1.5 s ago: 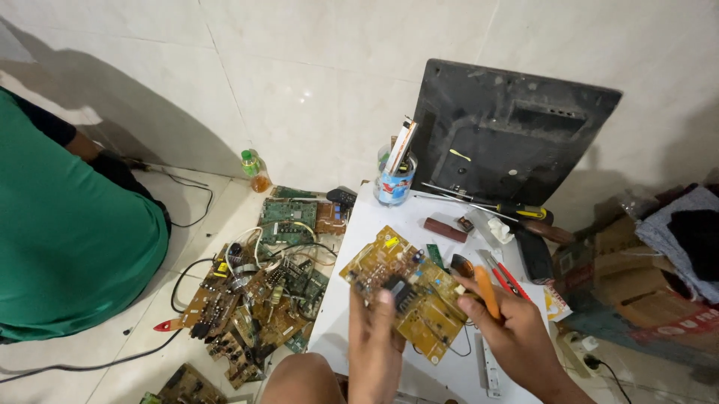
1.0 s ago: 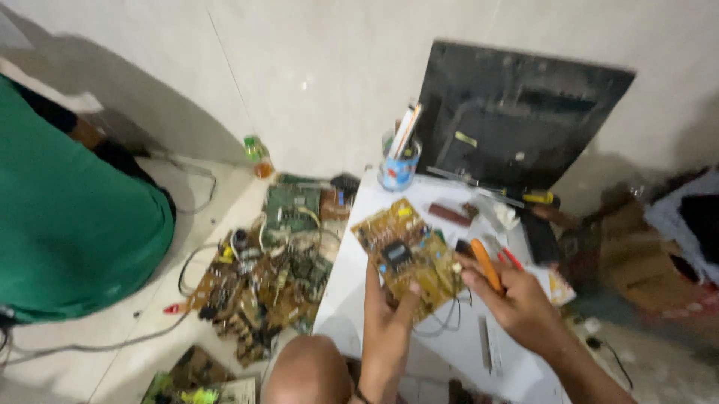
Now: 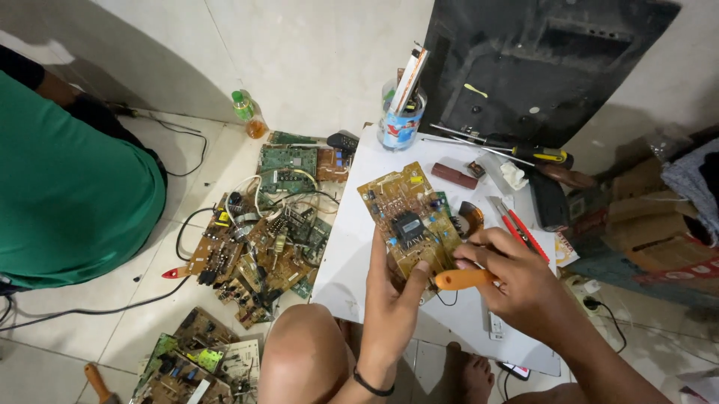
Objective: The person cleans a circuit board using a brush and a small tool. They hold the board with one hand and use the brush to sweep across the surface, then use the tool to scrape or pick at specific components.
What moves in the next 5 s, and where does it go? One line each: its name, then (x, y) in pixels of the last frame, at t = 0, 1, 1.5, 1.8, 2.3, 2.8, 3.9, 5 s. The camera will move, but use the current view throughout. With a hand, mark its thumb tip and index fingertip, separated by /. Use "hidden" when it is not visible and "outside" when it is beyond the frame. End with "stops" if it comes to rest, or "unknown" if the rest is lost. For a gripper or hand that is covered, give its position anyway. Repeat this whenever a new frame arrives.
yellow-brown circuit board: (411, 227) (408, 239) (413, 237) (410, 234) (382, 253) (425, 264) (432, 237) (426, 236)
orange-handled paintbrush: (470, 278) (543, 274) (539, 272) (527, 269) (530, 275) (494, 277) (481, 249) (472, 258)
left hand: (422, 261)/(378, 224) (411, 259)/(372, 234) (414, 260)/(376, 230) (413, 259)/(374, 234) (385, 274)/(355, 249) (416, 280)/(401, 251) (421, 253)/(404, 230) (410, 247)/(404, 229)
right hand: (472, 268)/(456, 257) (508, 254)/(489, 254) (504, 253)/(485, 255) (492, 260)/(476, 251) (501, 272)/(486, 267) (476, 282)/(466, 272) (476, 258)/(460, 244) (463, 263)/(447, 245)

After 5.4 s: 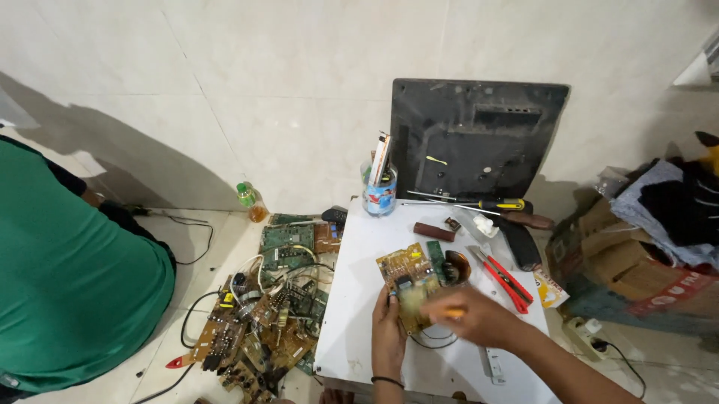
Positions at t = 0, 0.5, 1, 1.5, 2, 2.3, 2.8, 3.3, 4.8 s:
yellow-brown circuit board: (409, 284) (410, 281) (409, 282) (411, 284) (410, 284) (411, 286) (409, 284) (410, 285) (400, 246)
orange-handled paintbrush: (436, 307) (428, 300) (431, 299) (443, 309) (434, 310) (442, 274) (427, 273) (435, 271) (464, 212)
left hand: (394, 297)/(387, 285) (398, 302)/(390, 282) (396, 300)/(387, 285) (396, 298)/(392, 282) (396, 299)/(392, 281) (395, 299)/(386, 285) (397, 297)/(388, 282) (395, 297)/(385, 283) (381, 237)/(384, 231)
right hand: (433, 315)/(419, 307) (427, 313)/(410, 306) (431, 311)/(415, 308) (434, 319)/(426, 320) (427, 317)/(414, 313) (439, 285)/(422, 272) (422, 282)/(410, 272) (429, 276)/(421, 269) (460, 210)/(458, 206)

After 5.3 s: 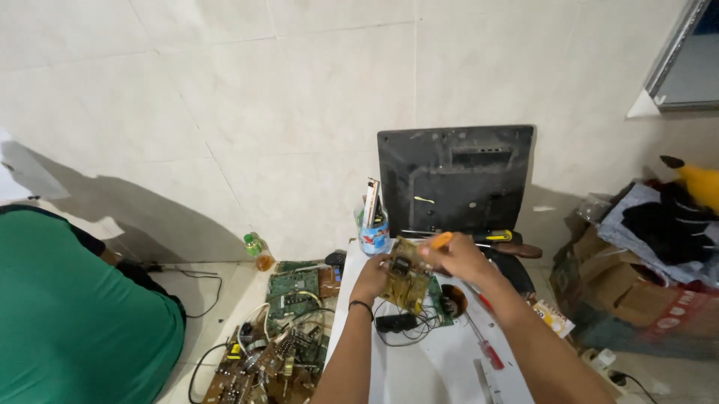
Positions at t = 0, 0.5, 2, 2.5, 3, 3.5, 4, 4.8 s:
yellow-brown circuit board: (406, 275) (402, 282) (405, 296) (402, 297) (397, 297) (400, 293) (403, 300) (400, 286)
orange-handled paintbrush: (429, 246) (442, 254) (462, 279) (456, 287) (441, 289) (448, 292) (447, 276) (412, 351)
left hand: (385, 264)/(389, 259) (380, 278)/(387, 267) (370, 296)/(391, 277) (369, 297)/(391, 277) (370, 291)/(389, 275) (374, 290)/(389, 273) (383, 288)/(395, 277) (376, 277)/(385, 266)
right hand: (423, 245)/(422, 242) (433, 259)/(427, 247) (465, 279)/(458, 276) (458, 286)/(452, 277) (440, 306)/(423, 281) (442, 301)/(432, 287) (444, 284)/(435, 268) (409, 354)/(397, 355)

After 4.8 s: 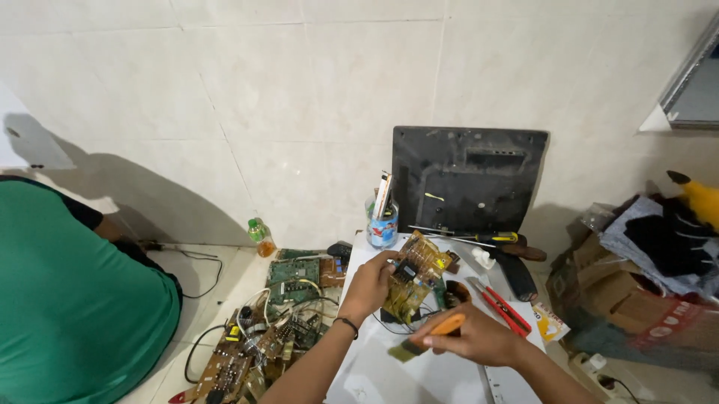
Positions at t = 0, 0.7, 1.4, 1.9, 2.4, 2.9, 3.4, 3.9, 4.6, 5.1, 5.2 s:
yellow-brown circuit board: (412, 276) (411, 273) (387, 290) (395, 282) (394, 275) (397, 269) (427, 286) (430, 287) (430, 277) stops
orange-handled paintbrush: (427, 337) (461, 275) (463, 300) (462, 370) stops
small red-handled screwdriver: (488, 337) (488, 337) (488, 337) (488, 337) (485, 341) (488, 290) (476, 277) (472, 273) (445, 289) stops
left hand: (389, 266)/(398, 255) (387, 264)/(394, 252) (373, 278)/(378, 271) (375, 269)/(381, 262) (369, 260)/(378, 254) (371, 254)/(377, 248) (400, 263)/(408, 263) (422, 284)/(410, 260) (423, 278)/(417, 254) (425, 280)/(421, 270) (425, 280)/(420, 269)
right hand: (423, 340)/(410, 341) (454, 289)/(444, 270) (465, 314)/(468, 321) (438, 359)/(445, 351) (484, 332)/(492, 327) (489, 298)/(496, 304) (457, 279)/(460, 293) (457, 279)/(466, 296) (456, 305)/(440, 276) (465, 313)/(441, 276) (460, 313)/(439, 276)

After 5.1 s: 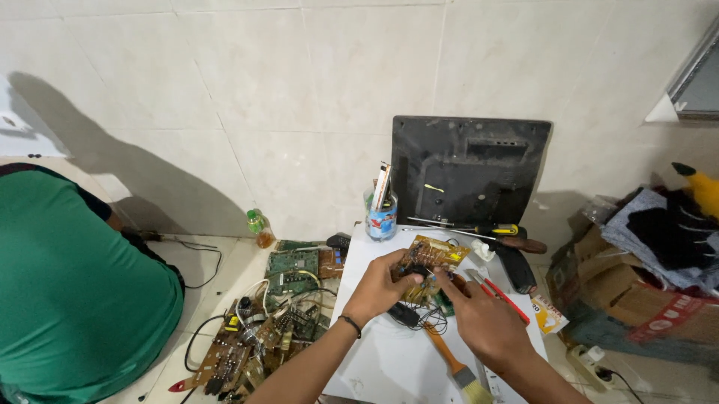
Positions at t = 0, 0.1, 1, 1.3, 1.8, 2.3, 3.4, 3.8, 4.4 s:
left hand: (424, 273)/(420, 262) (423, 272)/(418, 261) (419, 272)/(409, 252) (423, 273)/(408, 250) (424, 274)/(413, 253) (426, 273)/(412, 268) (420, 278)/(407, 253) stops
right hand: (464, 306)/(440, 268) (458, 305)/(438, 269) (462, 297)/(443, 262) (464, 301)/(442, 263) (463, 302)/(443, 266) (469, 304)/(445, 269) (454, 293)/(434, 269) (448, 284)/(433, 268) (450, 291)/(434, 262)

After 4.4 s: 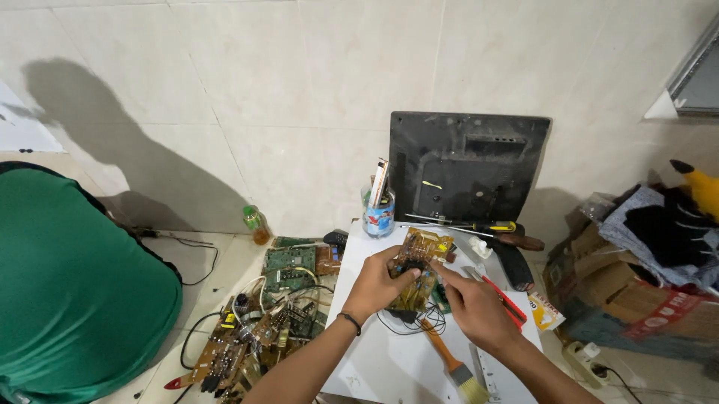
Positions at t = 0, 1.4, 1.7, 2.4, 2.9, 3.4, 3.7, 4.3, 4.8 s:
left hand: (418, 270)/(406, 247) (418, 273)/(407, 276) (417, 274)/(403, 279) (417, 276)/(413, 275) (416, 271)/(412, 263) (416, 268)/(405, 249) (417, 269)/(405, 250) (424, 274)/(414, 275) (421, 276)/(414, 271)
right hand: (448, 287)/(432, 259) (445, 289)/(432, 265) (452, 296)/(429, 266) (457, 300)/(430, 267) (450, 285)/(432, 263) (454, 281)/(439, 257) (454, 281)/(436, 259) (458, 295)/(437, 262) (449, 287)/(436, 262)

